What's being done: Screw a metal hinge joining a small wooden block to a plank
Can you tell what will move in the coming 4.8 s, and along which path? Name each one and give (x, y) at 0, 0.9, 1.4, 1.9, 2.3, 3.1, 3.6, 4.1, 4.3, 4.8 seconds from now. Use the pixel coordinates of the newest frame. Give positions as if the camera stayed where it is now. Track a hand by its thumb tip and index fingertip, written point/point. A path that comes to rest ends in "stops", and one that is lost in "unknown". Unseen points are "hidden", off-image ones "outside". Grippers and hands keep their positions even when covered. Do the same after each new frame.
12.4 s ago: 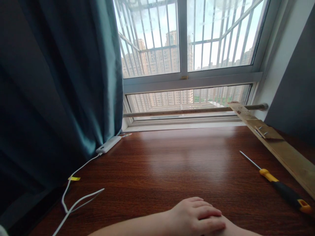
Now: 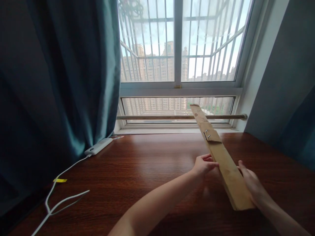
long wooden plank: (221, 156) (192, 167) stops
black and yellow screwdriver: hidden (242, 179) (242, 179) (240, 174) (246, 179) (217, 125) (212, 121) (201, 128) (201, 127) (198, 130)
small wooden block with metal hinge: (211, 135) (187, 144) (188, 146) (188, 146) (188, 146) (188, 140) (176, 141) (173, 144) stops
left hand: (221, 166)/(217, 156) (189, 177)/(190, 166) (189, 179)/(190, 168) (189, 178)/(189, 169) (187, 172)/(187, 164) (191, 150)/(191, 136) (178, 147)/(177, 135) (179, 147)/(179, 143) (179, 148)/(178, 145) (179, 150)/(178, 147)
right hand: (237, 162)/(230, 167) (205, 174)/(201, 178) (205, 176)/(201, 182) (230, 172)/(233, 170) (246, 184)/(250, 188) (226, 130)/(218, 121) (219, 114)/(211, 121) (201, 123)/(203, 130) (201, 123)/(204, 130) (198, 125)/(201, 132)

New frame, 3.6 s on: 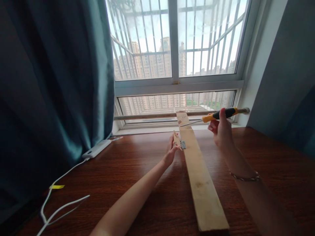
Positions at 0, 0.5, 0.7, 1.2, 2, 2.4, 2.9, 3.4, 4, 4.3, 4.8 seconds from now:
black and yellow screwdriver: (215, 116) (203, 124) (203, 124) (200, 127) (195, 128) (192, 127) (192, 128) (193, 126) (193, 126) (195, 127) (191, 129)
small wooden block with metal hinge: (177, 140) (174, 143) stops
left hand: (179, 146)/(178, 133) (180, 146)/(180, 142) (180, 147)/(180, 144) (180, 149)/(180, 146) (182, 148)/(181, 143) (183, 150)/(181, 145) (182, 152)/(182, 149) stops
right hand: (223, 109)/(214, 117) (202, 120)/(205, 127) (202, 119)/(206, 126) (199, 121)/(203, 129) (191, 130)/(195, 129) (189, 131)/(191, 127) (189, 128)/(195, 128) (191, 128)/(195, 124) (191, 127)/(195, 125) (190, 127)/(194, 126) (189, 128)/(193, 128)

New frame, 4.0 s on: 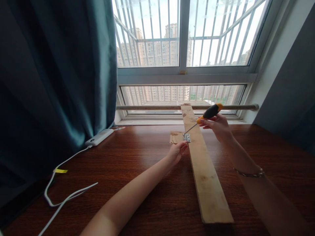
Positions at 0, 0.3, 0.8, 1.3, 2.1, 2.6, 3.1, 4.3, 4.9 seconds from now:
left hand: (187, 143)/(185, 141) (187, 143)/(186, 141) (187, 143)/(186, 141) (187, 143)/(187, 142) (187, 143)/(187, 148) (187, 143)/(188, 147) (187, 143)/(188, 147) (185, 143)/(187, 144) (185, 142)/(188, 143)
right hand: (200, 120)/(203, 117) (198, 119)/(202, 119) (196, 120)/(201, 121) (201, 116)/(204, 120) (198, 121)/(200, 124) (196, 121)/(202, 121) (199, 122)/(202, 118) (200, 125)/(202, 119) (203, 125)/(204, 116)

